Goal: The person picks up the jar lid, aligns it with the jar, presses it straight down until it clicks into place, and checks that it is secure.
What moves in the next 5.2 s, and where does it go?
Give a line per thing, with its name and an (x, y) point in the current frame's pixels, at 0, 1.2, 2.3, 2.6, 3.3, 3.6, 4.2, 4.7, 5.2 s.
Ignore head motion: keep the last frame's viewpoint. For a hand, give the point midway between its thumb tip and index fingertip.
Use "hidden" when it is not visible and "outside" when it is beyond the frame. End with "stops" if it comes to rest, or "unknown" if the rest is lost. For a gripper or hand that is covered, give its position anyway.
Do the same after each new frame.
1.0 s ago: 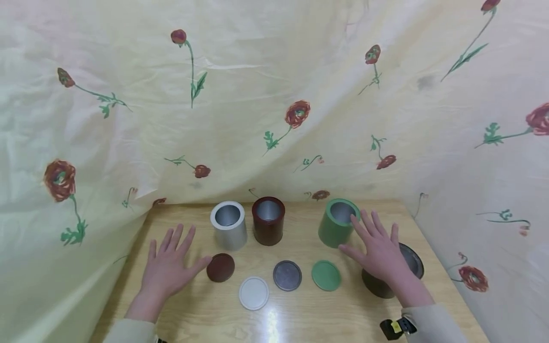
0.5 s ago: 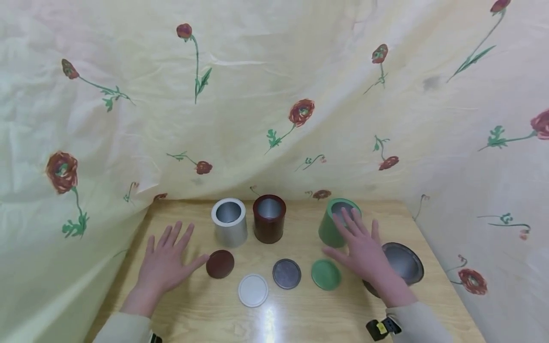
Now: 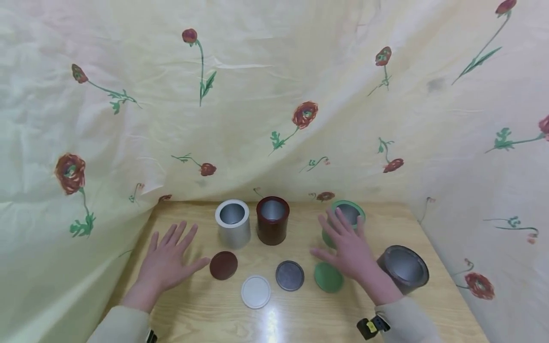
left hand: (211, 242) (218, 254) (221, 264) (223, 264) (225, 266) (225, 268) (225, 270) stops
right hand: (324, 234) (280, 252) (253, 266) (250, 267) (245, 267) stops

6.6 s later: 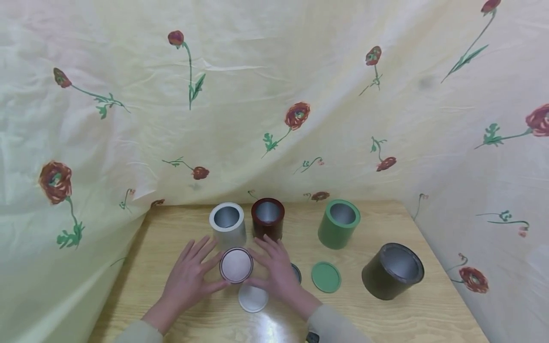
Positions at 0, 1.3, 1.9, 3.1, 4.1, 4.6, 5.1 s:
dark red round lid: (236, 266) (257, 233) (264, 220) (267, 212) stops
left hand: (235, 269) (256, 236) (264, 222) (268, 214) stops
right hand: (255, 266) (277, 236) (283, 222) (286, 211) (285, 210) unknown

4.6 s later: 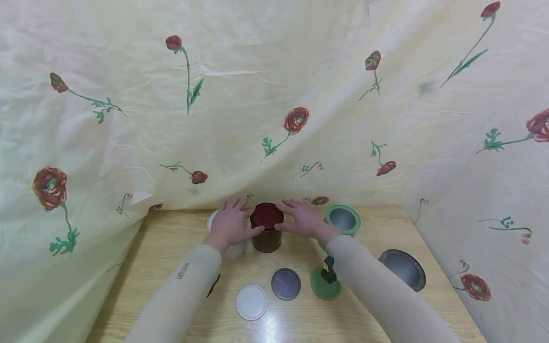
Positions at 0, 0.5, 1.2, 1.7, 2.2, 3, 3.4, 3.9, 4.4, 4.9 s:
left hand: (268, 218) (269, 218) (271, 217) (270, 216) (270, 216) (265, 221) (256, 239) (251, 260) (250, 284) (250, 298)

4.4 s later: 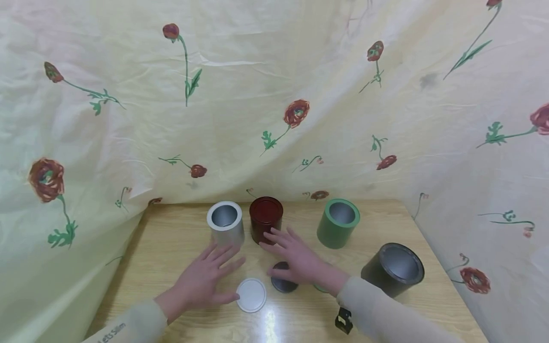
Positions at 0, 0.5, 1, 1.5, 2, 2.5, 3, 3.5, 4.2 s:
white round lid: (251, 294) (251, 294) (251, 294) (251, 294) (251, 294) (250, 295) (249, 295) (248, 291) (245, 280)
left hand: (251, 278) (250, 292) (249, 295) (250, 296) (252, 295) (253, 295) (252, 296) (250, 292) (246, 280)
right hand: (272, 259) (272, 273) (271, 286) (269, 291) (269, 293) (267, 292) (266, 292) (265, 288) (263, 277)

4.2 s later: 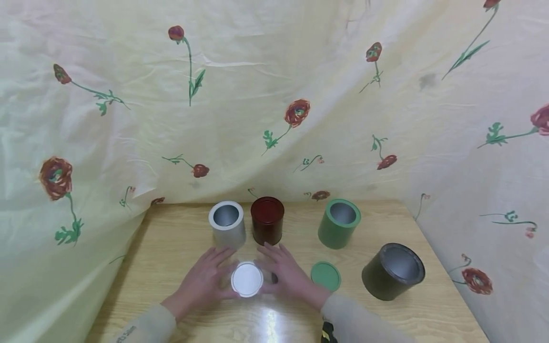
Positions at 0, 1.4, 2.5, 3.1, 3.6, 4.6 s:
white round lid: (247, 279) (236, 248) (227, 228) (224, 217) stops
left hand: (248, 280) (236, 250) (227, 229) (224, 218) stops
right hand: (265, 277) (254, 247) (245, 225) (243, 214) stops

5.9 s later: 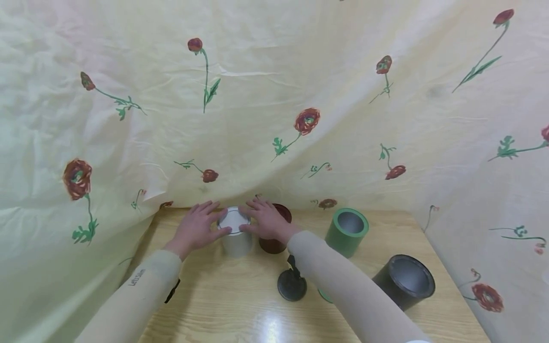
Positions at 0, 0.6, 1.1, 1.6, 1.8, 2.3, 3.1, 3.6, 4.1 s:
left hand: (237, 221) (237, 220) (237, 218) (237, 218) (237, 217) (249, 217) (269, 239) (277, 255) (283, 271)

